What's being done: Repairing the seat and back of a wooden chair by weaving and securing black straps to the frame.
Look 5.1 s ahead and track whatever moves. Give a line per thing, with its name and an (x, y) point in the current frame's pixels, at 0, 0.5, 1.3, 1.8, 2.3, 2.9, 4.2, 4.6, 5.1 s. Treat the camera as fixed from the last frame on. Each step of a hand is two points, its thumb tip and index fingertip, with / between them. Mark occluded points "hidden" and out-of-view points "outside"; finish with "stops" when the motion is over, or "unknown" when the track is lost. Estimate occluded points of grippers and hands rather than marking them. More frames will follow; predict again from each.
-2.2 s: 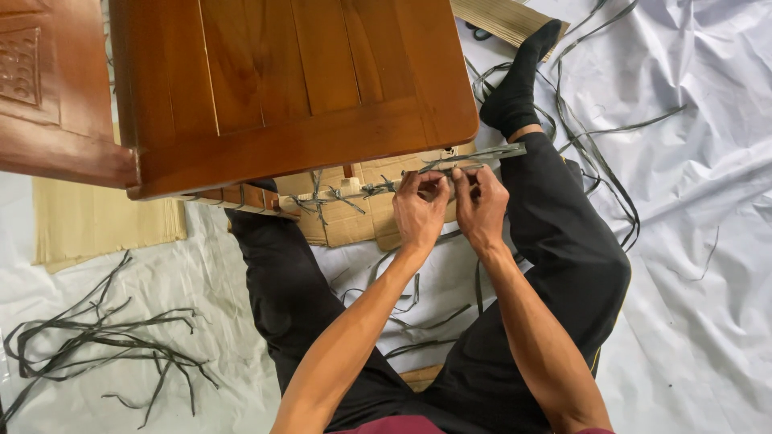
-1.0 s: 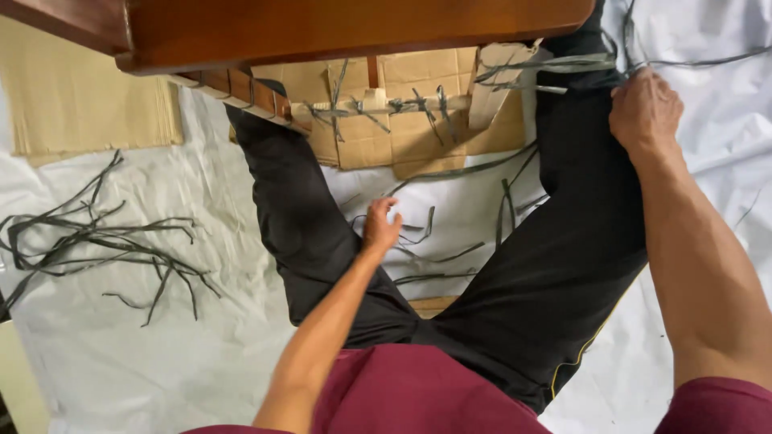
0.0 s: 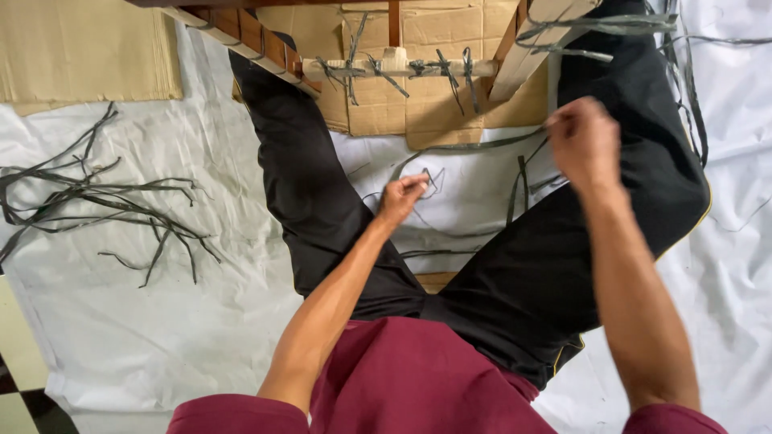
short black plastic strap: (425, 219) (423, 215) (492, 144) (589, 73) (542, 73) (537, 58) (535, 71) stops
short black plastic strap: (429, 181) (408, 177) (423, 180) stops
left hand: (425, 189)/(426, 181) (397, 176)/(405, 169) (412, 195)/(409, 182) (419, 130)/(419, 125) (484, 50)/(491, 40) (493, 66)/(493, 61) (504, 106)/(502, 103) (514, 105)/(509, 104) (501, 115)/(496, 114)
right hand: (553, 119)/(560, 122) (433, 212)/(434, 197) (492, 161)/(489, 171) (587, 70)/(578, 72) (542, 67)/(543, 47) (538, 77)/(545, 84) (522, 83)/(527, 76) (521, 84)/(522, 71) (518, 87)/(516, 70)

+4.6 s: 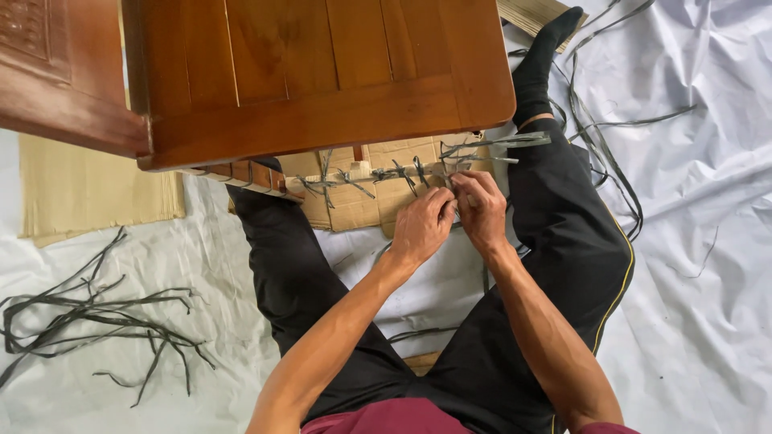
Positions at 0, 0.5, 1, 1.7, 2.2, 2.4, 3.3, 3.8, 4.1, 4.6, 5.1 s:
short black plastic strap: (450, 188) (449, 189) (454, 176) (459, 179) (457, 178) (457, 178) (461, 171) (456, 172) (453, 175) (459, 174) (462, 175)
left hand: (454, 202)/(450, 201) (447, 209)/(443, 208) (449, 176)/(449, 173) (447, 172)/(442, 175) (452, 175)/(454, 180) (449, 177)/(448, 177) (423, 173)/(423, 173) (417, 170)/(420, 172) (416, 172)/(419, 173) (442, 176)/(438, 176) (455, 175)/(450, 175)
right hand: (458, 185)/(455, 176) (456, 186)/(452, 175) (456, 188)/(453, 183) (456, 192)/(458, 185) (461, 188)/(463, 181) (463, 181)/(465, 175) (490, 164)/(487, 172) (496, 160)/(499, 145) (466, 174)/(473, 168) (477, 167)/(475, 172) (475, 170)/(472, 176)

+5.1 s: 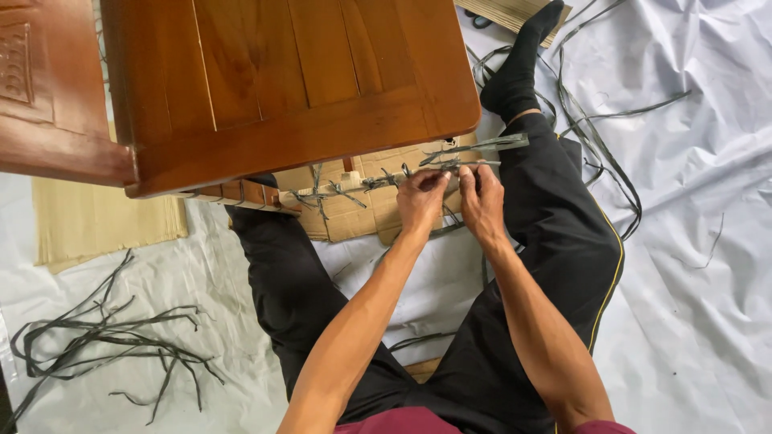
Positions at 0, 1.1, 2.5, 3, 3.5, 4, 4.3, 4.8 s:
left hand: (446, 173)/(442, 174) (450, 176)/(447, 175) (446, 177)/(443, 179) (443, 178)/(445, 179) (439, 175)/(440, 178) (434, 176)/(438, 178) (426, 173)/(433, 175) (437, 179)/(434, 174)
right hand: (464, 168)/(462, 174) (459, 180)/(465, 167) (458, 176)/(459, 172) (454, 175)/(455, 172) (448, 183)/(447, 172) (444, 188)/(445, 170) (447, 178)/(449, 172) (446, 179)/(452, 173)

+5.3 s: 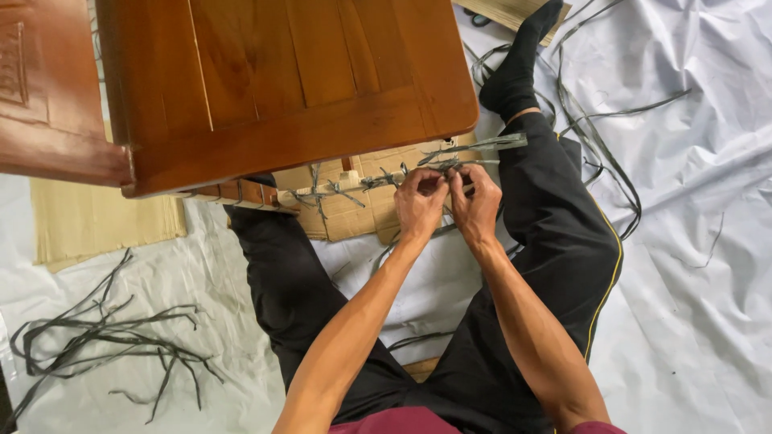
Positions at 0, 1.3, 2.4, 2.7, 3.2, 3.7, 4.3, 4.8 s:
short black plastic strap: (448, 175) (459, 158) (459, 158) (459, 158) hidden hidden hidden hidden
short black plastic strap: hidden (395, 255) (436, 224) (489, 183) (457, 171) (448, 170) (444, 182) (434, 183)
left hand: (443, 178)/(437, 174) (395, 264)/(393, 259) (425, 268)/(423, 248) (425, 258)/(421, 238) (419, 160)/(421, 149) (423, 158)/(425, 151) (417, 183)/(427, 176) (419, 186)/(424, 178)
right hand: (452, 171)/(457, 172) (462, 198)/(462, 197) (430, 215)/(428, 221) (482, 183)/(483, 184) (472, 159)/(471, 159) (469, 157)/(466, 153) (459, 186)/(462, 187) (439, 190)/(441, 186)

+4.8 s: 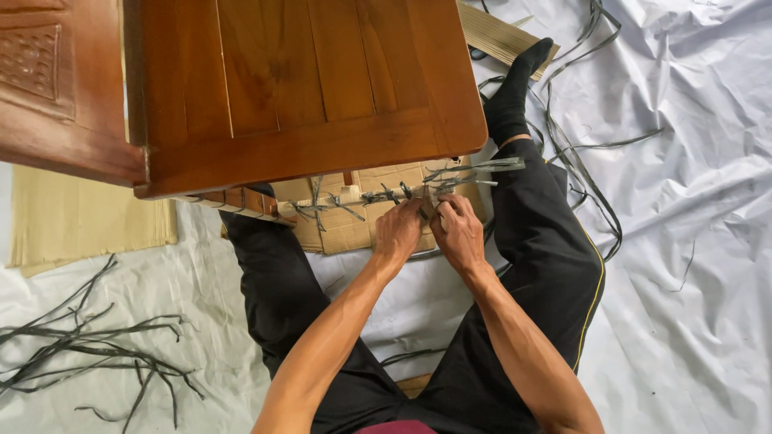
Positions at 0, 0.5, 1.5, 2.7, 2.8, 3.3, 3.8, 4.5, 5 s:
short black plastic strap: (431, 209) (431, 208) (432, 200) (439, 204) (439, 205) (442, 200) (446, 195) (438, 200) (434, 200)
left hand: (415, 211)/(420, 204) (414, 215)/(424, 205) (422, 202)/(428, 191) (435, 202)/(436, 204) (433, 203)/(434, 203) (416, 197)/(413, 198) stops
right hand: (437, 216)/(439, 212) (438, 208)/(437, 199) (436, 211)/(431, 202) (441, 205)/(444, 200) (443, 201)/(447, 198) (461, 190)/(456, 193) (468, 185)/(464, 187) (449, 196)/(451, 194) (446, 197)/(442, 206)

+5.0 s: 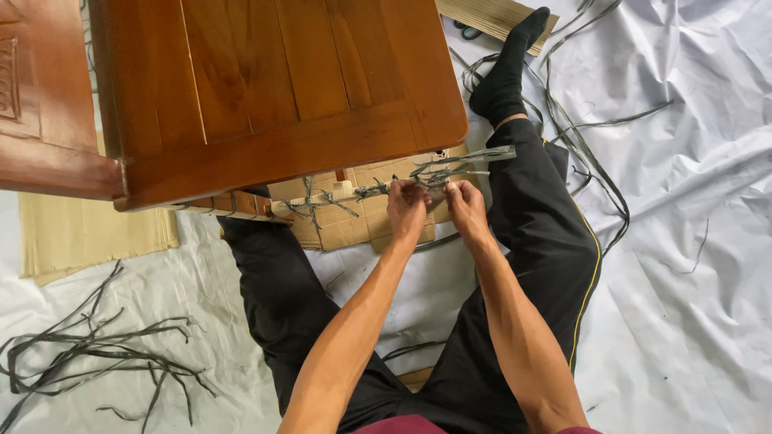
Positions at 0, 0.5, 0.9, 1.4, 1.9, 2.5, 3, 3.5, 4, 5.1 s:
left hand: (420, 184)/(415, 186) (417, 182)/(413, 183) (428, 186)/(422, 183) (435, 185)/(436, 192) (433, 184)/(435, 192) (432, 188)/(433, 188) (433, 187)/(430, 185) stops
right hand: (449, 183)/(446, 193) (455, 177)/(451, 185) (455, 177)/(452, 185) (452, 181)/(449, 186) (435, 198)/(430, 202) (438, 192)/(437, 196) (441, 187)/(438, 194) (443, 187)/(441, 183) (444, 182)/(438, 183) (452, 180)/(442, 182)

